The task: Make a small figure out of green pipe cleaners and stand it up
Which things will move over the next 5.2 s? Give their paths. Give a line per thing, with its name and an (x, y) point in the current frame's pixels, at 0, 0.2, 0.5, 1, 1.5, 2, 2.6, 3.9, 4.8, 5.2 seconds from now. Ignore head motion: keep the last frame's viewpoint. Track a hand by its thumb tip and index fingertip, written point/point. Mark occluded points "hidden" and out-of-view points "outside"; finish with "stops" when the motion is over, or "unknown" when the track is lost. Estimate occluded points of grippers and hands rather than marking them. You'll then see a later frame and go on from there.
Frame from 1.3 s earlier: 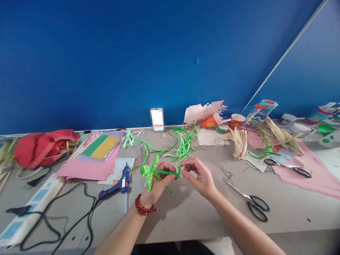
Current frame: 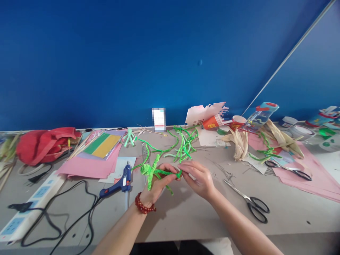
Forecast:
green pipe cleaner figure: (155, 172) (155, 172) (152, 174) (154, 185) (151, 178) (152, 177) (153, 181) (151, 184) (153, 170) (155, 176)
left hand: (176, 175)/(175, 173) (177, 177)/(174, 175) (175, 174)/(170, 175) (173, 175)/(172, 180) (171, 170)/(170, 171) (172, 170)/(170, 172) (174, 173)/(172, 176) (172, 172)/(170, 174) (173, 170)/(170, 170) (174, 171)/(173, 172)
right hand: (185, 172)/(178, 169) (185, 172)/(177, 169) (183, 172)/(177, 170) (177, 176)/(179, 184) (175, 180)/(174, 181) (177, 179)/(175, 172) (180, 171)/(181, 175) (177, 174)/(177, 178) (180, 176)/(173, 174) (180, 176)/(177, 176)

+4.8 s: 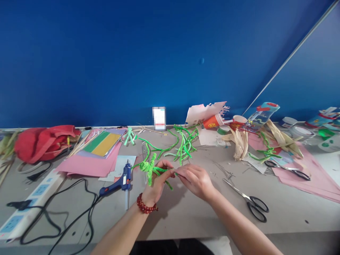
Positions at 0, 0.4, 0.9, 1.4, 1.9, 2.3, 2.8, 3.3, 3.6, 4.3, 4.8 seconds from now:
green pipe cleaner figure: (153, 169) (155, 175) (154, 182) (153, 177) (154, 177) (153, 174) (156, 186) (157, 190) (158, 191) (157, 180) (155, 174)
left hand: (173, 169)/(171, 169) (175, 170)/(173, 171) (174, 173)/(174, 174) (175, 172)/(173, 170) (174, 172)/(172, 172) (174, 172)/(172, 173) (174, 173)/(175, 176) (177, 177)/(179, 179) (177, 177)/(180, 180) (177, 174)/(175, 174) (175, 173)/(173, 172)
right hand: (181, 175)/(173, 173) (180, 175)/(177, 175) (179, 175)/(179, 174) (180, 175)/(179, 175) (181, 174)/(180, 175) (180, 177)/(178, 175) (180, 176)/(180, 177) (179, 178)/(183, 176) (180, 178)/(183, 176) (180, 177)/(179, 177) (180, 175)/(180, 178)

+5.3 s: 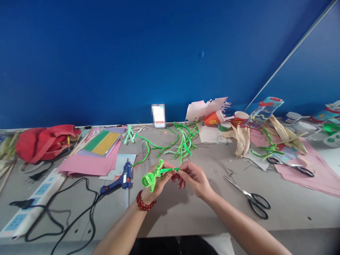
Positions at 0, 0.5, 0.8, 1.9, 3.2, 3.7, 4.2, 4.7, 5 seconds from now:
green pipe cleaner figure: (156, 175) (154, 170) (154, 157) (164, 159) (161, 156) (161, 154) (163, 159) stops
left hand: (176, 170)/(173, 171) (175, 169)/(173, 170) (170, 165)/(170, 166) (178, 171)/(176, 176) (170, 163)/(171, 169) (170, 163)/(171, 169) (167, 161)/(175, 163) (168, 162)/(170, 162) (169, 162)/(171, 163)
right hand: (179, 172)/(181, 176) (179, 171)/(181, 176) (177, 179)/(177, 169) (180, 179)/(179, 179) (177, 179)/(178, 180) (177, 179)/(176, 180) (176, 176)/(177, 176) (175, 173)/(178, 177) (179, 170)/(175, 175)

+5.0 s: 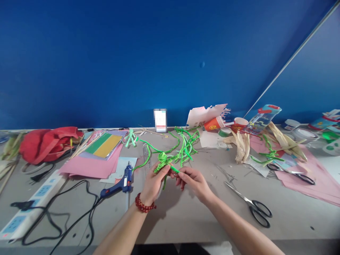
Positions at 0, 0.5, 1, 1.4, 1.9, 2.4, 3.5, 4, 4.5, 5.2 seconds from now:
green pipe cleaner figure: (165, 162) (163, 162) (162, 159) (172, 168) (166, 164) (160, 162) (163, 161) (164, 161) (164, 160) (171, 160)
green pipe cleaner: hidden (184, 132) (184, 132) (184, 132) (182, 125) (162, 152) (170, 174) (170, 167) (169, 166) hidden
left hand: (170, 165)/(172, 167) (169, 165)/(170, 165) (164, 162)/(163, 168) (174, 171)/(173, 177) (170, 166)/(170, 174) (164, 165)/(168, 159) (167, 164)/(169, 167) (169, 166)/(169, 168) (169, 165)/(168, 167) (169, 166)/(166, 166)
right hand: (180, 173)/(176, 179) (177, 175)/(172, 178) (193, 155)/(191, 157) (190, 156)/(189, 157) (184, 129)/(184, 129) (180, 166)/(177, 164) (178, 175)/(176, 181) (177, 167)/(173, 169) stops

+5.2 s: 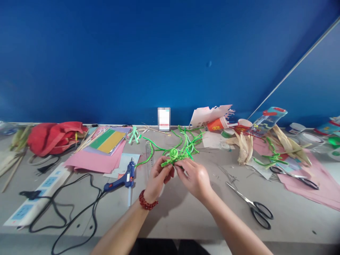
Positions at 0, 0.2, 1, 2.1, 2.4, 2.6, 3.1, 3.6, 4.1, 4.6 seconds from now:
green pipe cleaner figure: (174, 158) (174, 158) (170, 158) (171, 172) (185, 180) (183, 175) (178, 170) (173, 165) (169, 160) (170, 160)
green pipe cleaner: hidden hidden (185, 166) (180, 165) (185, 162) (184, 162) (175, 169) (165, 176) (175, 175) (176, 180)
left hand: (172, 164)/(169, 164) (172, 162)/(168, 164) (170, 160)/(167, 164) (167, 171)/(166, 174) (175, 179)/(178, 182) (170, 178)/(176, 179) (174, 175)/(177, 175) (171, 171)/(170, 170) (168, 162)/(164, 170) (168, 161)/(162, 175)
right hand: (178, 166)/(175, 168) (177, 166)/(175, 168) (181, 166)/(182, 168) (184, 163)/(183, 165) (190, 155)/(190, 159) (190, 157)/(188, 159) (178, 175)/(176, 179) (168, 191)/(161, 191) (185, 186)/(179, 185) (180, 181)/(178, 180)

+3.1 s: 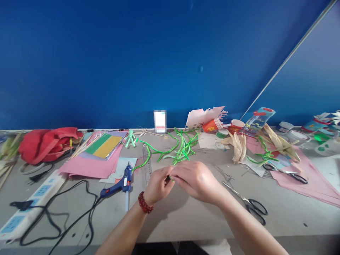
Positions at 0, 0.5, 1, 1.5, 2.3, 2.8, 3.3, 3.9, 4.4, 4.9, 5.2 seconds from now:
green pipe cleaner figure: (176, 172) (171, 167) (166, 162) (167, 162) (176, 165) (176, 165) (176, 165) (177, 164) (176, 167) (179, 162) (180, 160)
green pipe cleaner: (172, 170) (163, 178) (172, 176) (174, 182) (181, 190) (181, 191) (181, 190) (180, 189) (169, 191) (167, 168) (170, 168)
left hand: (172, 177)/(174, 177) (168, 173)/(167, 172) (165, 164)/(162, 172) (165, 163)/(159, 177) (174, 168)/(169, 173) (178, 170)/(171, 173) (173, 172)/(173, 172) (172, 165)/(174, 169) (176, 171)/(175, 173) (175, 169)/(172, 171) (172, 171)/(173, 167)
right hand: (175, 176)/(173, 180) (166, 192)/(159, 193) (183, 187)/(177, 187) (177, 183)/(176, 182) (176, 168)/(176, 168) (176, 168)/(175, 168) (176, 169)/(176, 170) (177, 165)/(178, 168) (176, 168)/(177, 171) (180, 166)/(184, 169) (181, 163)/(185, 167)

